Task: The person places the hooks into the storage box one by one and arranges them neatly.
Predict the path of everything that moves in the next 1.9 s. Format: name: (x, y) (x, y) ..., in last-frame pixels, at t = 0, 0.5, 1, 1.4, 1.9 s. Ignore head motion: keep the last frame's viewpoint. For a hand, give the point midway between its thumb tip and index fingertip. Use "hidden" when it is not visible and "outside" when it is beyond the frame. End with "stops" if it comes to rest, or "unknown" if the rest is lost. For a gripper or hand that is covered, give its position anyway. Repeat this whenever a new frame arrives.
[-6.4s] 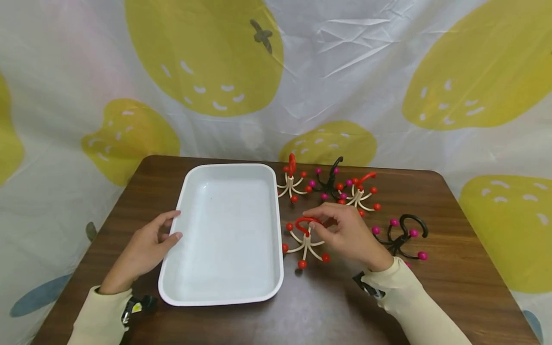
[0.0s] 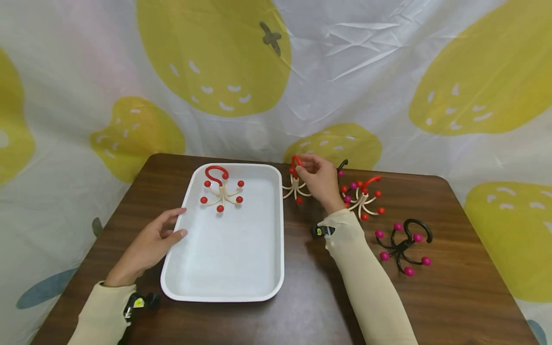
right hand: (300, 163) (298, 162) (299, 160) (303, 153) (295, 148)

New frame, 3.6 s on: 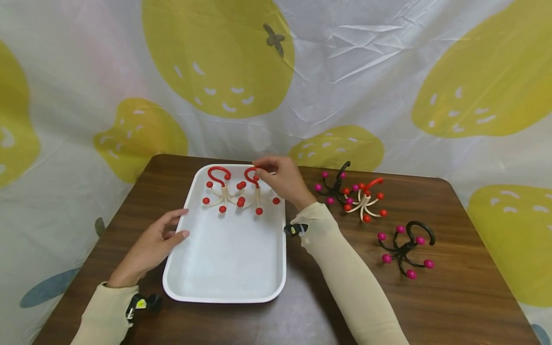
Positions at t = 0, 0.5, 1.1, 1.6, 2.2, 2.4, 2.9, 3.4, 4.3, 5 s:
right hand: (259, 169) (262, 173) (272, 167) (293, 165) (325, 164) (336, 166) (361, 174) (388, 191) (408, 219) (409, 218)

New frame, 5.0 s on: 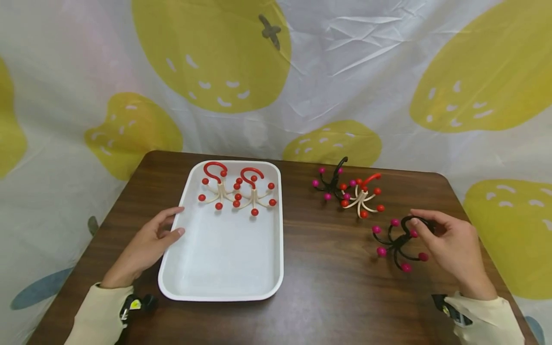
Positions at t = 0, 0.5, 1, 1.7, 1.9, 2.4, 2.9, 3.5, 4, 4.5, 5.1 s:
black and pink claw hook: (401, 241) (397, 236) (389, 229) (375, 220) (363, 217) (323, 204) (283, 202) (249, 209) (228, 213) (218, 216) (212, 217)
right hand: (406, 213) (401, 210) (394, 203) (381, 194) (371, 190) (329, 178) (283, 178) (247, 182) (226, 186) (215, 188) (208, 192)

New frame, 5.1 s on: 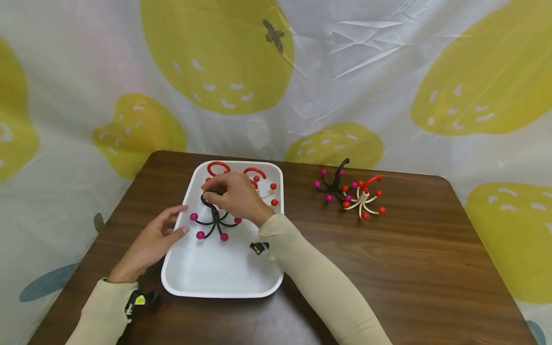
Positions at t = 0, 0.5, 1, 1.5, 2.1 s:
right hand: (211, 191) (206, 194) (215, 189) (229, 186) (254, 182)

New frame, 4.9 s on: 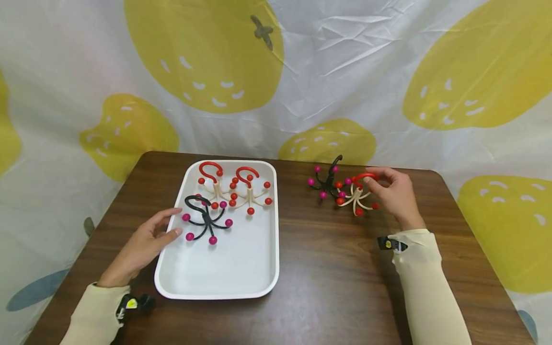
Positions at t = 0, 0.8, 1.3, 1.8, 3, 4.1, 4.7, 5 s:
cream and red claw hook: (357, 194) (359, 195) (359, 196) (356, 196) (317, 199) (268, 205) (250, 209) (246, 212)
right hand: (363, 174) (363, 173) (363, 173) (360, 173) (322, 177) (269, 181) (249, 185) (242, 188)

